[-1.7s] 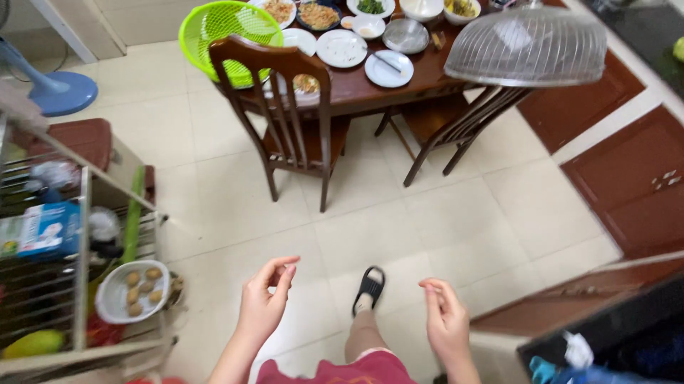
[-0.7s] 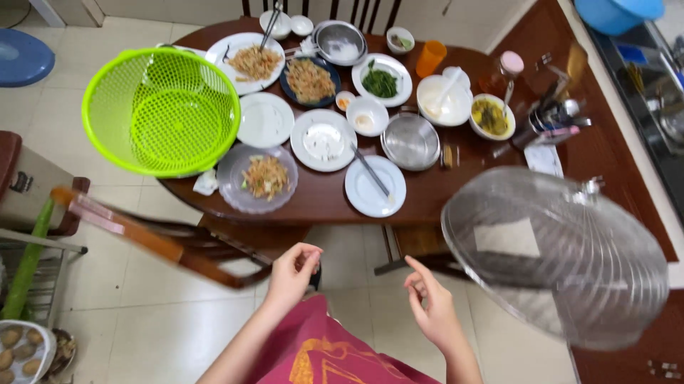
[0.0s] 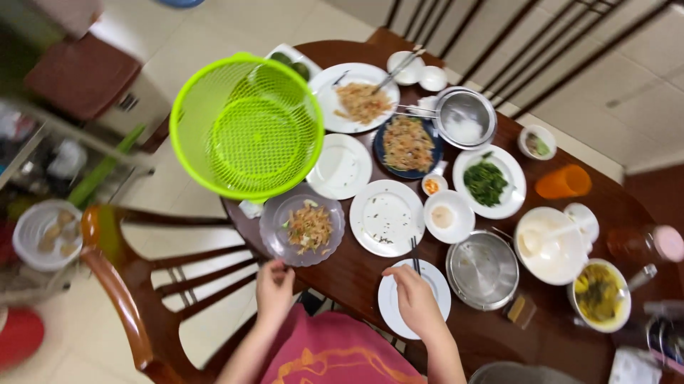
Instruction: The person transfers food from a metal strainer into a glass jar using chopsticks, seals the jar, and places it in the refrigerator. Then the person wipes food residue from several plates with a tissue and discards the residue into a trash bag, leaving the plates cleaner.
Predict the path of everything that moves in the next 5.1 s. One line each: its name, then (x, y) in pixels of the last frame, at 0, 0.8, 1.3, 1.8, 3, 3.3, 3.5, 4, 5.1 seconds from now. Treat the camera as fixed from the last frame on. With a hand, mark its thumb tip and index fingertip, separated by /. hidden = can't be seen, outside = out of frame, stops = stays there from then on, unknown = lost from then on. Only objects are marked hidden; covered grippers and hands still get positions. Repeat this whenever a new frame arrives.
translucent purple scalloped bowl: (302, 226) (313, 237) (295, 247) stops
crumpled white tissue: (251, 209) (251, 209) (251, 209) (251, 209) (396, 268) (435, 261) (449, 264) (434, 276) (279, 229)
medium round white plate: (387, 218) (387, 218) (387, 218) (387, 218) (387, 218) (386, 218) (389, 218) (391, 213) (297, 246)
pair of black chopsticks: (415, 261) (415, 261) (417, 277) stops
left hand: (288, 272)/(282, 264) (287, 264)/(292, 272) (280, 290)/(285, 290) (325, 261)/(333, 270) (390, 266)/(383, 260) (364, 246)/(358, 241) (363, 236)/(366, 238) (363, 232)/(365, 234) (297, 284)/(289, 262)
right hand: (399, 281)/(383, 277) (421, 277)/(410, 272) (423, 300)/(427, 299) (419, 290)/(416, 293) (400, 265)/(397, 259) (440, 265)/(442, 258) (453, 266)/(456, 264) (439, 276)/(442, 272) (281, 230)/(272, 229)

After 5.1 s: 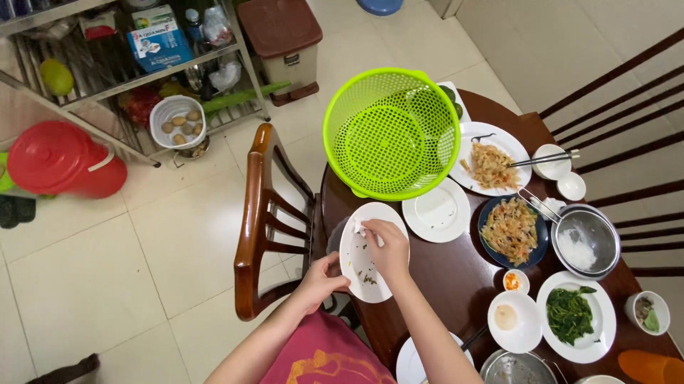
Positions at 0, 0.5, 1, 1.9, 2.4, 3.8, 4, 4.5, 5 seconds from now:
crumpled white tissue: (360, 228) (362, 252) (363, 239) (363, 258) (376, 235) (382, 258) (387, 256) (397, 257) (408, 258)
medium round white plate: (373, 253) (354, 233) (359, 228) (358, 227) (357, 224) (348, 223) (346, 231) (391, 261) (453, 302)
left hand: (351, 283)/(355, 260) (335, 273)/(335, 246) (338, 270)/(339, 239) (338, 268)/(335, 235) (338, 269)/(336, 234) (333, 273)/(323, 238) (329, 279)/(320, 245) (354, 301)/(357, 266) (414, 317)/(421, 290)
right hand: (367, 231)/(362, 225) (373, 250)/(366, 250) (370, 236)/(362, 236) (374, 256)/(367, 254) (385, 238)/(377, 234) (388, 261)/(383, 257) (393, 258)/(390, 252) (458, 323)/(456, 318) (444, 364)/(446, 371)

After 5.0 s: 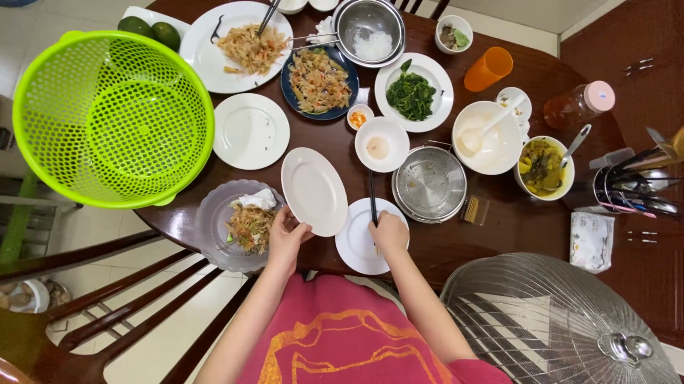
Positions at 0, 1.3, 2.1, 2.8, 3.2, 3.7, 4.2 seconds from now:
medium round white plate: (314, 192) (323, 173) stops
pair of black chopsticks: (374, 211) (415, 223) (421, 223) (419, 210) (411, 197) stops
small bluish-white plate: (371, 236) (371, 236) (343, 223) (320, 167) stops
small white plate: (250, 131) (250, 131) (250, 131) (250, 131) (250, 131) (249, 130) (262, 140)
left hand: (311, 229)/(298, 204) (320, 220)/(308, 210) (311, 229)/(311, 226) (294, 190)/(292, 192) (268, 176)/(268, 177) (246, 163)/(256, 166) (257, 172)/(267, 174)
right hand: (373, 223)/(381, 224) (403, 236)/(405, 239) (413, 235)/(413, 238) (411, 219)/(414, 222) (406, 208)/(410, 213) (410, 207)/(423, 215) (412, 205)/(423, 212)

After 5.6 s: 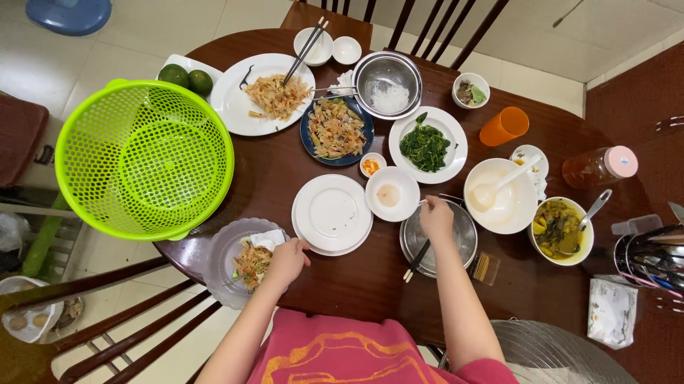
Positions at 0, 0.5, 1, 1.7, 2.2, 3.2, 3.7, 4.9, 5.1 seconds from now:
white bowl with sauce residue: (392, 193) (392, 194) (391, 193) (334, 207) (359, 208) stops
crumpled white tissue: (540, 189) (540, 189) (540, 189) (540, 189) (540, 189) (540, 189) (543, 183) (468, 174) (415, 195)
left hand: (301, 243)/(309, 251) (297, 256)/(307, 259) (299, 254)/(307, 261) (287, 239)/(291, 245) (299, 204)/(299, 222) (332, 234)/(334, 239) (348, 252)/(352, 252) (350, 226)/(357, 232) (302, 200)/(307, 201)
right hand: (426, 203)/(427, 199) (417, 196)/(419, 193) (418, 197)/(418, 193) (363, 201)/(363, 197) (425, 218)/(411, 221) (493, 247)/(493, 239) (555, 201)/(551, 193) (468, 172)/(478, 168) (414, 190)/(411, 172)

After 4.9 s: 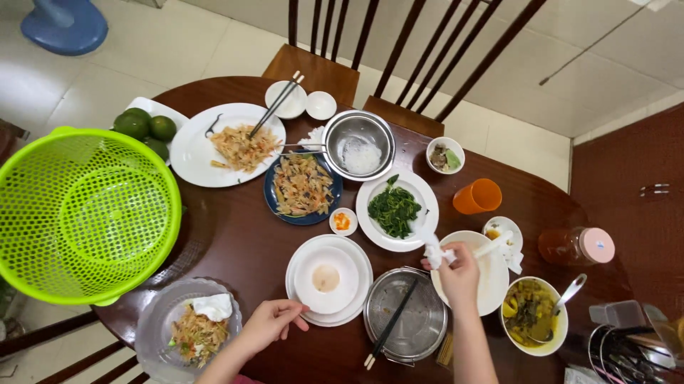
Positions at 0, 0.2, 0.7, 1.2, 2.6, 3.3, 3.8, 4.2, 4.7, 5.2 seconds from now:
translucent purple scalloped bowl: (188, 331) (188, 331) (188, 331) (188, 331) (188, 331) (211, 340) (240, 330) (259, 340) (247, 368) outside
crumpled white tissue: (436, 252) (375, 273) (371, 317) (367, 353) (360, 334) (241, 340) (293, 347) (275, 370) outside outside
large white oval plate of salad: (228, 145) (228, 145) (235, 148) (225, 157) (235, 241) (46, 382) (84, 380) (136, 372) (146, 378) outside
left hand: (300, 306)/(309, 311) (257, 264)/(264, 262) (217, 175)/(217, 183) (223, 200)/(221, 194) (235, 282)/(233, 272) outside outside outside outside outside
right hand: (433, 255)/(443, 252) (370, 276)/(370, 251) unknown

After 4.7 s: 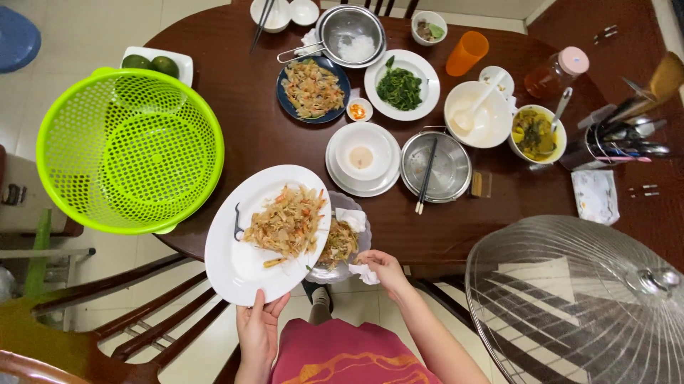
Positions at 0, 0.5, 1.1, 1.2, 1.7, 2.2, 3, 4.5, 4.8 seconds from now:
translucent purple scalloped bowl: (331, 238) outside outside outside outside outside outside outside outside
crumpled white tissue: (364, 273) outside outside outside outside outside outside outside outside
large white oval plate of salad: (268, 235) (348, 298) outside outside outside outside outside outside outside
left hand: (260, 292)/(250, 275) (300, 349)/(290, 310) outside outside outside outside outside outside outside
right hand: (362, 262)/(357, 258) (476, 375)/(468, 370) outside outside outside outside outside outside outside

